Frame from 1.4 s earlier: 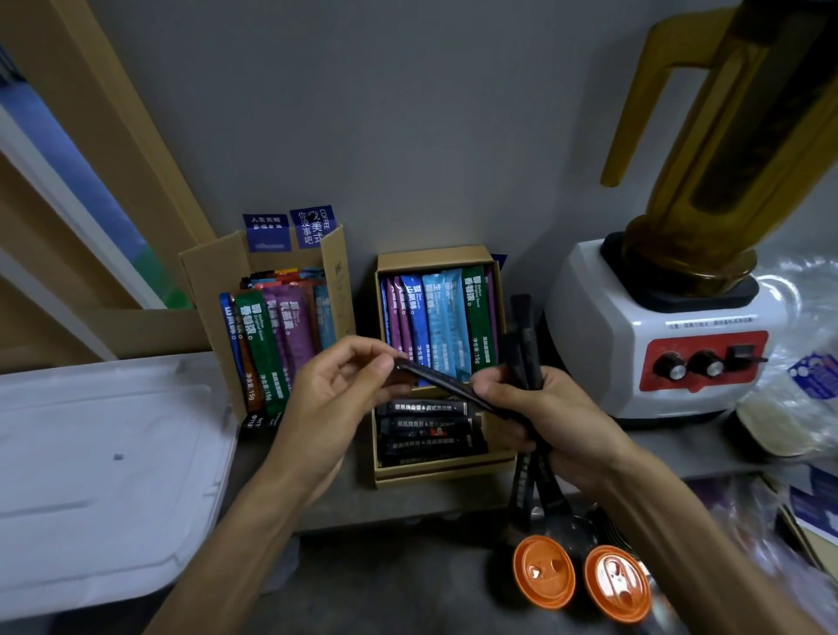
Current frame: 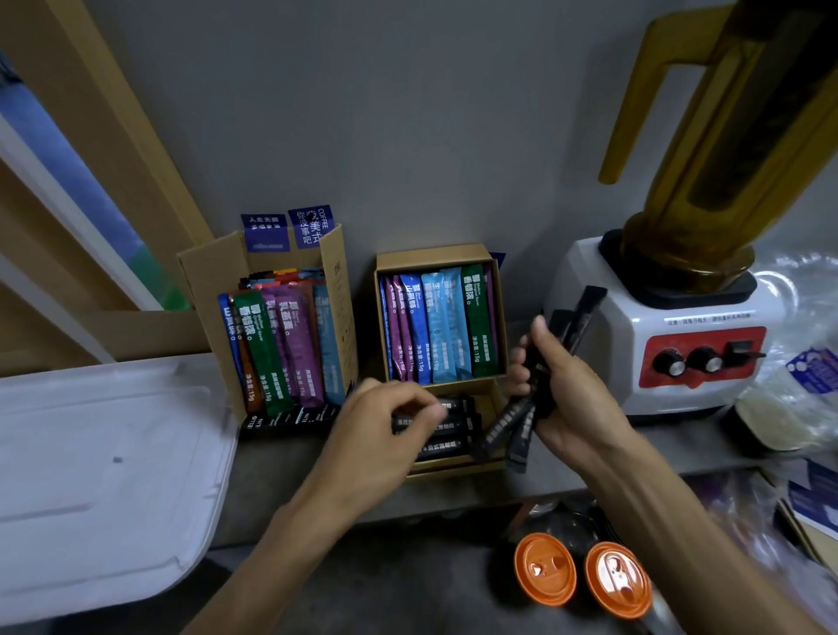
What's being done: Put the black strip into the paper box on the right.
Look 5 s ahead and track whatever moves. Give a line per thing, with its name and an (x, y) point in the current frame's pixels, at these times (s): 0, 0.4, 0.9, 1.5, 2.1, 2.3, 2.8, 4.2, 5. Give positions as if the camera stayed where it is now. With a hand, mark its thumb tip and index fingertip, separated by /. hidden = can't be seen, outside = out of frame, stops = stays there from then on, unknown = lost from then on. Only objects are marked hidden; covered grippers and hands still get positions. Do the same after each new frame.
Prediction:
black stick packet: (508, 419) (481, 375) (430, 395) (442, 406) hidden hidden hidden hidden hidden
black stick packet: hidden hidden hidden hidden (511, 404) (505, 407) (465, 395) (432, 397) hidden
black stick packet: (555, 356) (567, 339) (526, 370) (535, 377) (558, 366) (560, 363) (548, 355) (493, 351) (531, 407)
left hand: (445, 407)/(446, 410) (445, 410)/(450, 418) (389, 396)/(400, 412) (419, 415)/(429, 398) (470, 429)/(474, 414) (462, 426)/(464, 413) (428, 409)/(434, 417) (409, 428)/(416, 411) (404, 368)/(412, 367)
right hand: (530, 320)/(518, 342) (549, 306)/(513, 326) (485, 377)/(492, 391) (504, 365)/(496, 382) (532, 348)/(531, 336) (531, 357)/(531, 339) (511, 361)/(514, 380) (471, 366)/(473, 353) (507, 378)/(483, 388)

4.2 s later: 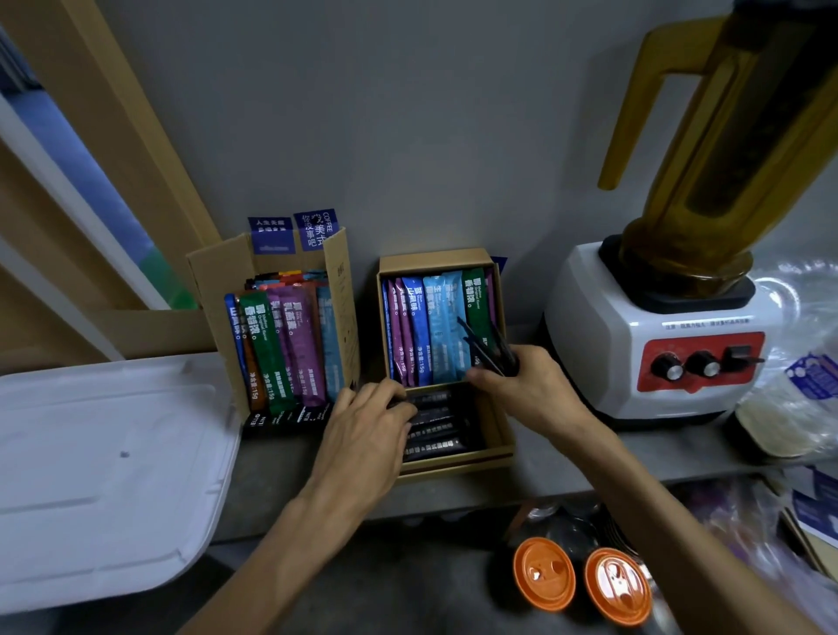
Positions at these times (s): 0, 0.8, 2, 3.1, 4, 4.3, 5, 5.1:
black stick packet: hidden (455, 387) (455, 396) (440, 395) hidden hidden hidden hidden
black stick packet: (492, 354) (528, 408) (508, 407) (496, 369) (450, 395) (467, 380) (436, 416) (429, 424)
left hand: (409, 428)/(416, 412) (403, 368)/(412, 367) (435, 383)/(437, 385) (419, 407)/(426, 394) (397, 380)/(402, 370) (413, 396)/(415, 394) (401, 414)/(394, 432) (401, 421)/(384, 439)
right hand: (470, 367)/(473, 355) (505, 379)/(482, 390) (474, 409)/(463, 435) (480, 370)/(472, 376) (513, 375)/(482, 392) (484, 383)/(469, 379) (472, 404)/(464, 404) (464, 416)/(461, 415)

